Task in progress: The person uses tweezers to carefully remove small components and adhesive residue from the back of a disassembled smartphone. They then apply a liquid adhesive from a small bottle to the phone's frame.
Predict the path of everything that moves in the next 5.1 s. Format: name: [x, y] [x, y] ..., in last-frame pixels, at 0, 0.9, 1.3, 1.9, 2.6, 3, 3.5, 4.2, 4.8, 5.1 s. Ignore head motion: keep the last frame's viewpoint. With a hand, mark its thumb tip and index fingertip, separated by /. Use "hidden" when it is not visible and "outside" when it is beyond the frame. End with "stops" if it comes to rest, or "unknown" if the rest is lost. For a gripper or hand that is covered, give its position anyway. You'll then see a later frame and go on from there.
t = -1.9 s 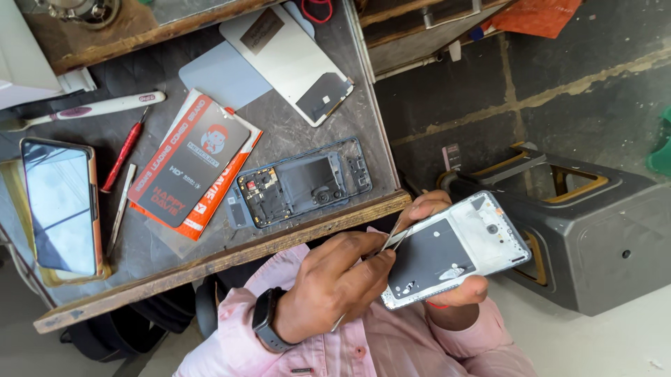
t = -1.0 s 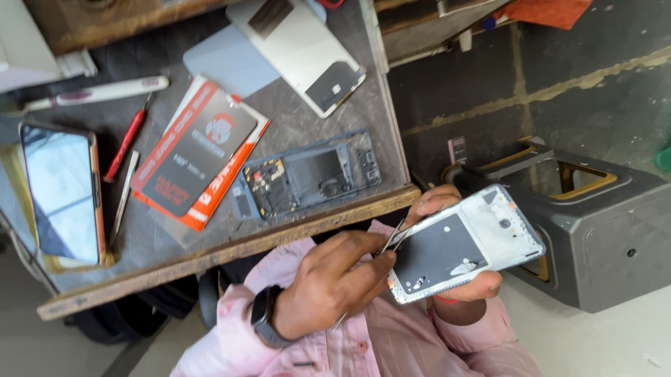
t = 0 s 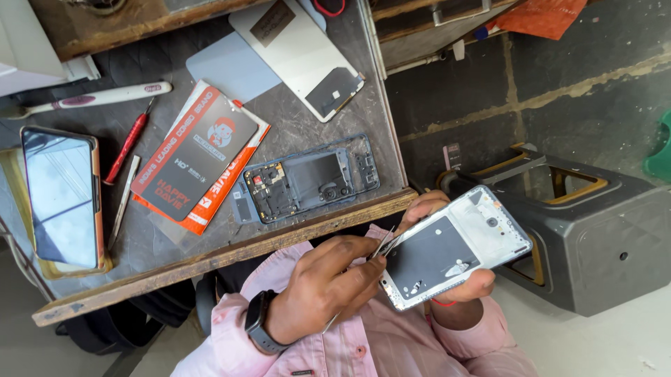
silver phone frame with black panel: [453, 249] [467, 229] [459, 224] stops
metal tweezers: [364, 270] [344, 271] [353, 266] [355, 266] [362, 264] [382, 248] [387, 244] [371, 255] [377, 247] [388, 243]
left hand: [382, 273]/[384, 259] [363, 263]/[357, 248] [368, 256]/[368, 244] [368, 259]/[369, 246] [377, 253]/[379, 240] [395, 248]/[398, 228] [400, 245]/[403, 225] [387, 241]/[389, 233] [394, 237]/[393, 228] [405, 233]/[405, 223]
right hand: [499, 281]/[421, 213] [511, 261]/[449, 193] [502, 246]/[463, 187] [508, 243]/[465, 187] [501, 242]/[458, 189] [500, 239]/[460, 185] [498, 236]/[454, 188] stops

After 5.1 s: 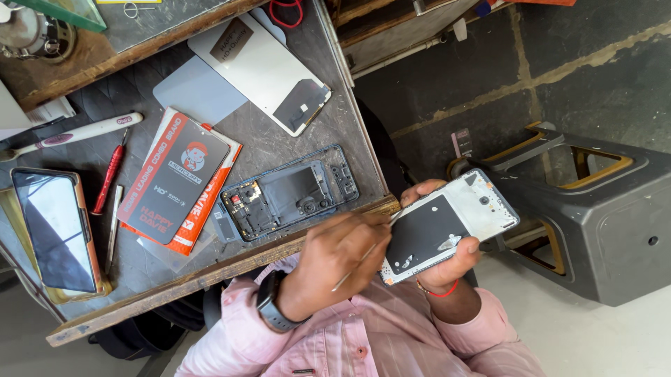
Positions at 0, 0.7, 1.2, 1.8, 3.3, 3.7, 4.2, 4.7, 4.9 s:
silver phone frame with black panel: [442, 227] [444, 228] [441, 228] [441, 228] [445, 232] [447, 231] [455, 254] [408, 272] [406, 265]
metal tweezers: [366, 254] [375, 256] [365, 258] [365, 258] [384, 253] [381, 250] [379, 270] [354, 274] [349, 278]
left hand: [384, 242]/[383, 234] [389, 252]/[392, 234] [380, 253]/[380, 239] [380, 253]/[382, 238] [401, 243]/[402, 232] [400, 237]/[401, 229] [402, 258]/[401, 249] [377, 261]/[372, 251] [367, 267]/[363, 253]
right hand: [479, 245]/[437, 191] [481, 246]/[441, 188] [478, 245]/[438, 188] [477, 248]/[431, 191] [470, 254]/[421, 194] [475, 252]/[420, 192] [478, 287]/[423, 216] [436, 281]/[388, 227] [441, 272]/[390, 226]

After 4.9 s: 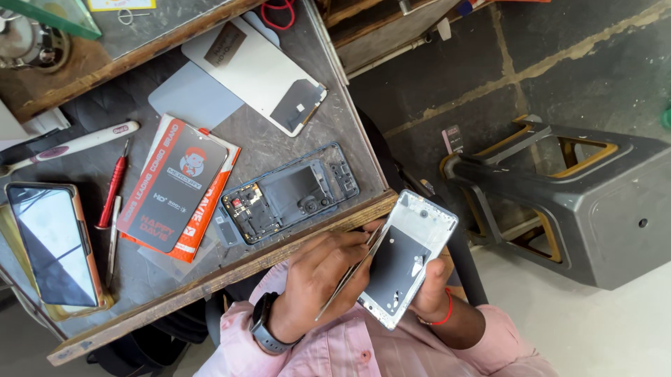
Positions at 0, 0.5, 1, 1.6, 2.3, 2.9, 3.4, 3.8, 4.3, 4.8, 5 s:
metal tweezers: [350, 275] [334, 276] [349, 284] [353, 289] [357, 287] [368, 274] [376, 263] [373, 260] [374, 266] [369, 260] [377, 250]
left hand: [368, 264]/[363, 250] [356, 269]/[347, 257] [365, 277]/[357, 265] [366, 275]/[363, 265] [371, 267]/[368, 259] [383, 255]/[381, 245] [391, 247]/[391, 238] [389, 244]/[388, 235] [389, 249]/[387, 242] [385, 243]/[382, 237] [390, 235]/[389, 224]
right hand: [442, 265]/[389, 222] [461, 276]/[379, 231] [449, 285]/[380, 224] [446, 281]/[383, 225] [441, 279]/[393, 224] [443, 273]/[398, 218] [444, 265]/[409, 215] [450, 263]/[407, 216] [445, 264]/[408, 217] [441, 264]/[406, 216] [439, 266]/[407, 216]

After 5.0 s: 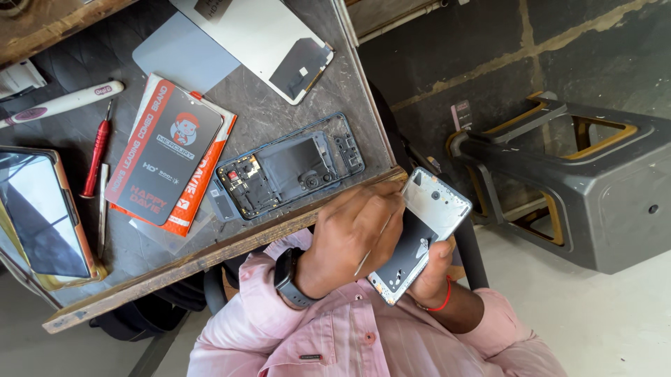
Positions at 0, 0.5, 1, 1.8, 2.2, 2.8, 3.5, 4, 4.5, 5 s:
silver phone frame with black panel: [417, 236] [419, 238] [421, 236] [423, 232] [425, 233] [427, 233] [424, 235] [434, 263] [409, 223] [373, 179]
metal tweezers: [382, 231] [376, 221] [386, 222] [374, 212] [376, 197] [373, 200] [367, 223] [320, 232] [277, 218] [240, 200]
left hand: [396, 216]/[396, 204] [396, 210]/[397, 195] [405, 203]/[410, 184] [395, 211]/[396, 191] [399, 190]/[404, 173] [393, 197]/[400, 179] [392, 223]/[391, 199] [342, 219]/[344, 200] [298, 203]/[294, 178] [263, 186]/[261, 164]
right hand: [445, 249]/[413, 197] [455, 235]/[394, 180] [452, 239]/[396, 182] [466, 224]/[382, 190] [469, 226]/[383, 194] [472, 228]/[393, 189] [468, 237]/[394, 213] [471, 283]/[388, 236] [461, 220]/[363, 177] [396, 154]/[340, 156]

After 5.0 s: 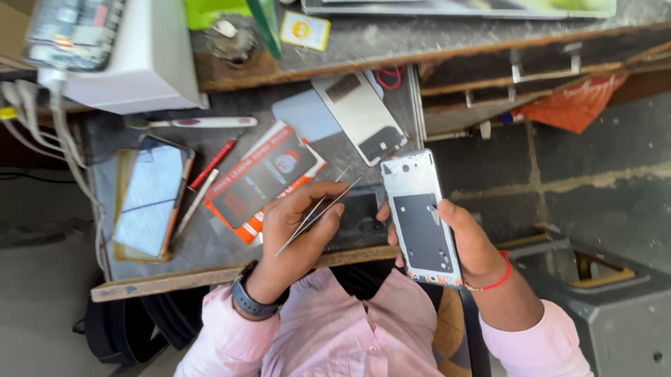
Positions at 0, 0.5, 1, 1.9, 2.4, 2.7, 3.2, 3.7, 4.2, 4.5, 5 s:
metal tweezers: [316, 215] [331, 231] [330, 226] [337, 226] [338, 227] [338, 228] [340, 229] [340, 226] stops
left hand: [336, 208]/[339, 190] [348, 214]/[346, 203] [350, 212]/[344, 203] [353, 213]/[348, 205] [355, 215]/[351, 205] [356, 216]/[352, 204] [357, 213]/[351, 205] [355, 209]/[350, 202] [357, 207]/[353, 190] [358, 208]/[353, 198] [359, 212]/[354, 202]
right hand: [446, 200]/[392, 200] [448, 206]/[386, 189] [450, 215]/[391, 192] [448, 219]/[390, 196] [450, 220]/[392, 193] [451, 221]/[391, 195] [441, 225]/[389, 206] [436, 223]/[388, 204] stops

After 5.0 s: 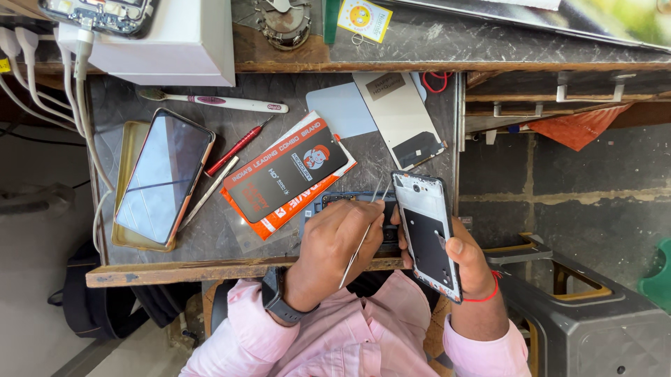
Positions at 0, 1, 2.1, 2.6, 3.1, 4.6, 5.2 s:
silver phone frame with black panel: [428, 236] [431, 231] [430, 228] [431, 231] [435, 232] [448, 225] [452, 225]
metal tweezers: [364, 235] [370, 243] [376, 254] [380, 248] [383, 259] [389, 278] [391, 271]
left hand: [379, 220]/[378, 210] [384, 236]/[384, 221] [393, 240]/[397, 231] [393, 237]/[393, 225] [395, 251]/[402, 230] [399, 272]/[403, 253] [404, 262]/[410, 244]
right hand: [455, 238]/[399, 214] [463, 236]/[407, 208] [460, 235]/[403, 204] [463, 242]/[410, 205] [465, 241]/[415, 204] [480, 235]/[427, 189] [479, 237]/[430, 187]

